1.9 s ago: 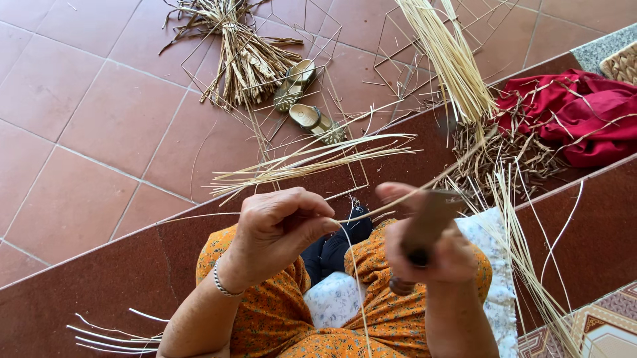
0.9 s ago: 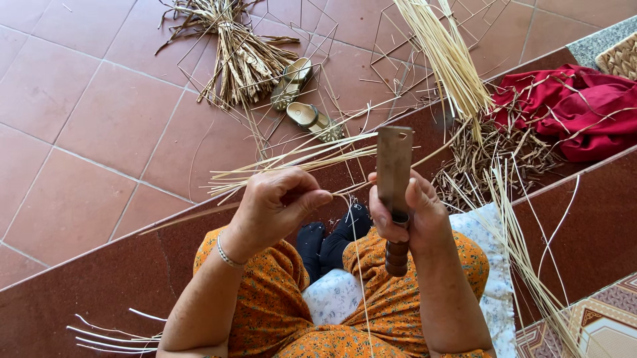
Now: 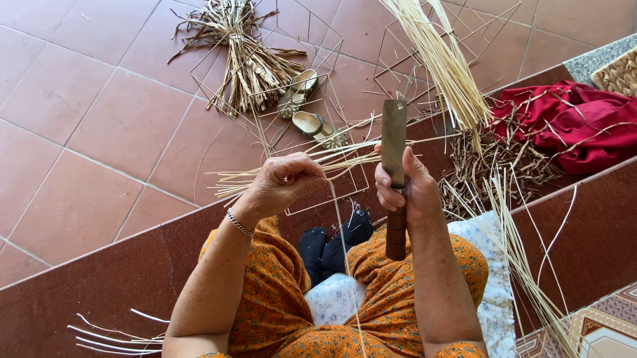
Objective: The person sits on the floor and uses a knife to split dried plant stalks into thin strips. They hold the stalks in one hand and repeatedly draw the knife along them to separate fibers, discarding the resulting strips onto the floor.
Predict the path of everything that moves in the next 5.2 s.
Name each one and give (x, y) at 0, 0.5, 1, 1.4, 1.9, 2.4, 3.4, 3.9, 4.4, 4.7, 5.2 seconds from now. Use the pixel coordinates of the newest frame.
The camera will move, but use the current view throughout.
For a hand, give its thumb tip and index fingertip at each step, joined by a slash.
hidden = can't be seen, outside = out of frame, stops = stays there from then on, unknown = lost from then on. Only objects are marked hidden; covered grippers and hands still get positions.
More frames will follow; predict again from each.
wooden-handled knife: (395, 181) (364, 207) (365, 211) (369, 209) (372, 200) (381, 194) (364, 210) (371, 200) (373, 198) (374, 198) (367, 190)
thin flexible pale strip: (330, 183) (340, 177) (334, 179) (333, 183) (327, 184) (321, 183) (340, 184) (335, 184) (327, 185) (327, 185) (346, 158)
left hand: (322, 182)/(323, 177) (331, 180)/(329, 173) (331, 184)/(333, 182) (330, 188)/(330, 185) (322, 186)/(324, 184) (315, 180)/(317, 179) (326, 182)/(329, 178) (322, 184)/(325, 182) (322, 182)/(324, 179) (323, 182)/(323, 179) (332, 167)/(335, 165)
right hand: (414, 147)/(379, 147) (373, 180)/(342, 173) (373, 175)/(344, 180) (378, 169)/(346, 173) (380, 163)/(351, 166) (388, 156)/(362, 157) (360, 178)/(344, 185) (369, 167)/(351, 172) (373, 163)/(353, 166) (374, 161)/(353, 165) (373, 155)/(346, 157)

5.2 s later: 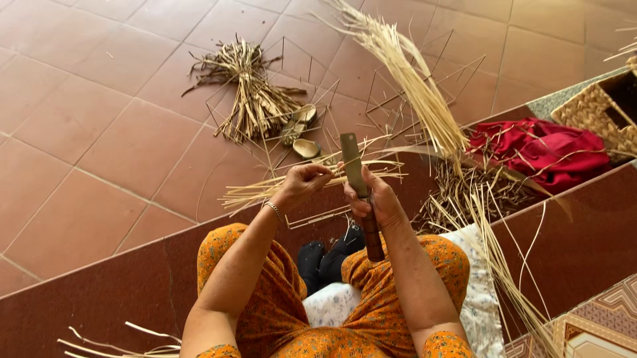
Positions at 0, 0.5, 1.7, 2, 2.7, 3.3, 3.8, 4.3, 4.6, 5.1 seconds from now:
wooden-handled knife: (362, 197) (356, 197) (353, 217) (355, 218) (317, 232) (314, 217) (309, 197) (367, 244) stops
thin flexible pale strip: (343, 169) (377, 146) (374, 146) (366, 151) (314, 123) (454, 141) (491, 250) (504, 255) (531, 284) (543, 281)
left hand: (330, 178)/(333, 177) (325, 166)/(319, 150) (337, 173)/(333, 172) (338, 172)/(333, 172) (311, 137)/(310, 135) (415, 156)/(432, 147) (503, 231)/(498, 237) (494, 228)/(495, 231) (539, 254)/(555, 266) (481, 236)/(492, 242)
right hand: (367, 165)/(343, 167) (354, 169)/(342, 177) (334, 186)/(326, 193) (334, 186)/(324, 195) (307, 226)/(303, 227) (304, 206)/(305, 203) (322, 206)/(322, 198) (331, 206)/(329, 195) (334, 208)/(332, 196) (342, 206)/(338, 193)

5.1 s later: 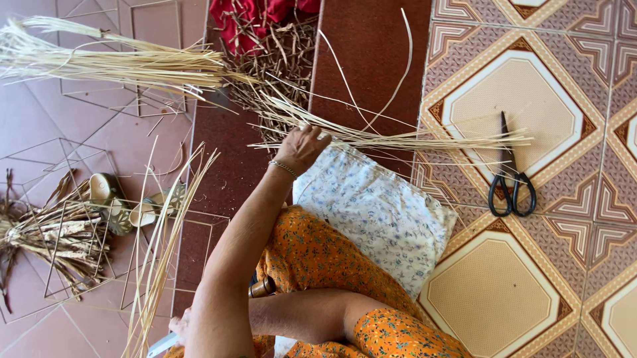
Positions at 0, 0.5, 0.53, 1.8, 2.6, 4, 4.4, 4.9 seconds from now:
wooden-handled knife: (254, 290) (247, 290) (247, 293) (149, 321) (167, 338) (129, 349) (128, 327) (130, 348)
long straight tan stalk strip: hidden hidden hidden (137, 309) outside (101, 340) (92, 351) outside
left hand: (315, 146)/(326, 138) (194, 177)/(197, 168) (171, 192)/(172, 184) (124, 308)/(125, 307) outside outside outside outside
right hand: (181, 331)/(171, 315) (164, 329)/(151, 312) (162, 329)/(148, 312) (124, 312)/(124, 304) (137, 345)/(137, 327) (106, 349)/(100, 333) (103, 326)/(102, 308) (105, 348)/(104, 330)

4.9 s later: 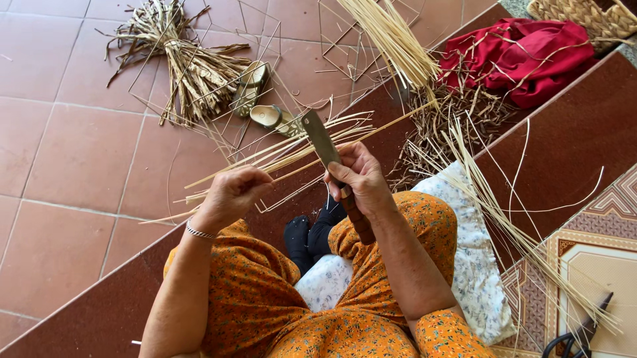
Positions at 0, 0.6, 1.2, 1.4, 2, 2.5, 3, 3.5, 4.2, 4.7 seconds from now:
wooden-handled knife: (339, 179) (373, 159) (360, 169) (314, 192) (339, 179) (321, 191) (334, 177) (318, 183) (326, 179) (324, 179)
long straight tan stalk strip: (299, 169) (267, 172) (231, 183) (300, 152) (374, 122) (373, 131) (371, 131) (343, 145) (322, 157) (285, 174)
left hand: (269, 186)/(269, 181) (237, 188)/(236, 185) (244, 168)/(245, 163) (279, 168)/(280, 162) (275, 180)/(277, 176) (290, 187)/(291, 182) (275, 188)/(279, 185) (287, 185)/(287, 177) (276, 189)/(275, 185) (270, 188)/(272, 178)
right hand: (331, 164)/(335, 153) (371, 142)/(373, 133) (355, 153)/(352, 140) (304, 180)/(297, 158) (331, 160)/(327, 146) (312, 179)/(309, 170) (327, 164)/(325, 158) (309, 173)/(308, 168) (319, 166)/(323, 156) (315, 165)/(320, 158)

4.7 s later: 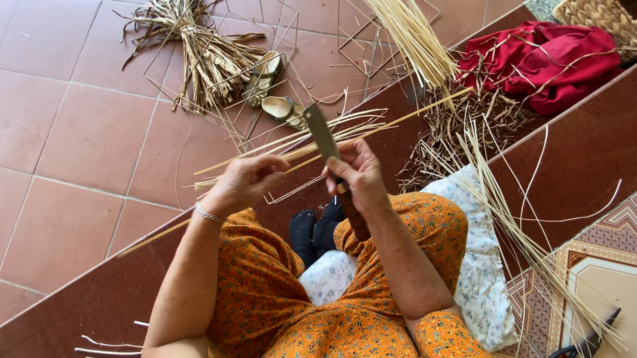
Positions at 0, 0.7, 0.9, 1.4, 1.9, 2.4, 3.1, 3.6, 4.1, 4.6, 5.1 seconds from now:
wooden-handled knife: (337, 173) (375, 155) (403, 145) (376, 162) (348, 174) (362, 166) (344, 177) (354, 168) (349, 169) (355, 166) (370, 161)
long straight tan stalk strip: (299, 166) (231, 187) (212, 167) (16, 147) (316, 143) (360, 132) (370, 130) (357, 138) (320, 153) (314, 158) (289, 162)
left hand: (283, 179)/(285, 169) (257, 173)/(255, 170) (235, 149)/(233, 151) outside (284, 146)/(287, 144) (288, 154)/(287, 152) (301, 174)/(301, 169) (284, 176)/(283, 172) (293, 169)/(293, 166) (281, 176)/(280, 172) (259, 178)/(259, 176)
right hand: (330, 158)/(335, 152) (376, 137)/(379, 132) (412, 125)/(414, 122) (378, 138)/(370, 124) (346, 157)/(337, 138) (356, 148)/(352, 135) (337, 160)/(340, 150) (350, 152)/(355, 143) (342, 154)/(346, 143) (351, 152)/(354, 144) (369, 142)/(371, 138)

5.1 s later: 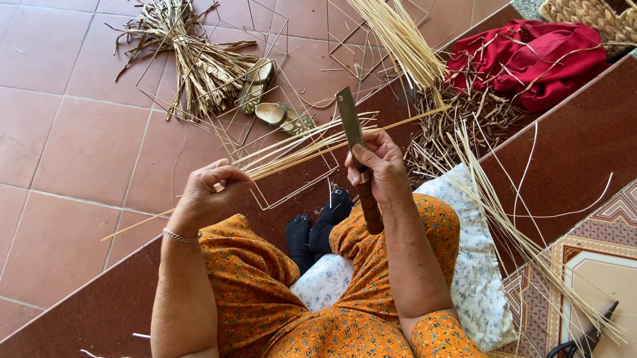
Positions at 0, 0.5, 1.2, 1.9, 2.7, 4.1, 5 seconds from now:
wooden-handled knife: (359, 162) (345, 169) (389, 147) (348, 170) (333, 177) (334, 175) (370, 158)
long straight tan stalk strip: (279, 167) (258, 178) (215, 187) (308, 156) (320, 157) (279, 177) (241, 181)
left hand: (250, 185)/(250, 182) (263, 181)/(263, 178) (227, 183)/(228, 180) (266, 178)/(269, 173) (270, 182)/(274, 176) (271, 186)/(268, 180) (226, 189)/(226, 185)
right hand: (357, 144)/(360, 140) (339, 153)/(344, 147) (392, 125)/(395, 123) (344, 151)/(339, 142) (326, 164)/(325, 157) (328, 163)/(331, 153) (370, 142)/(373, 136)

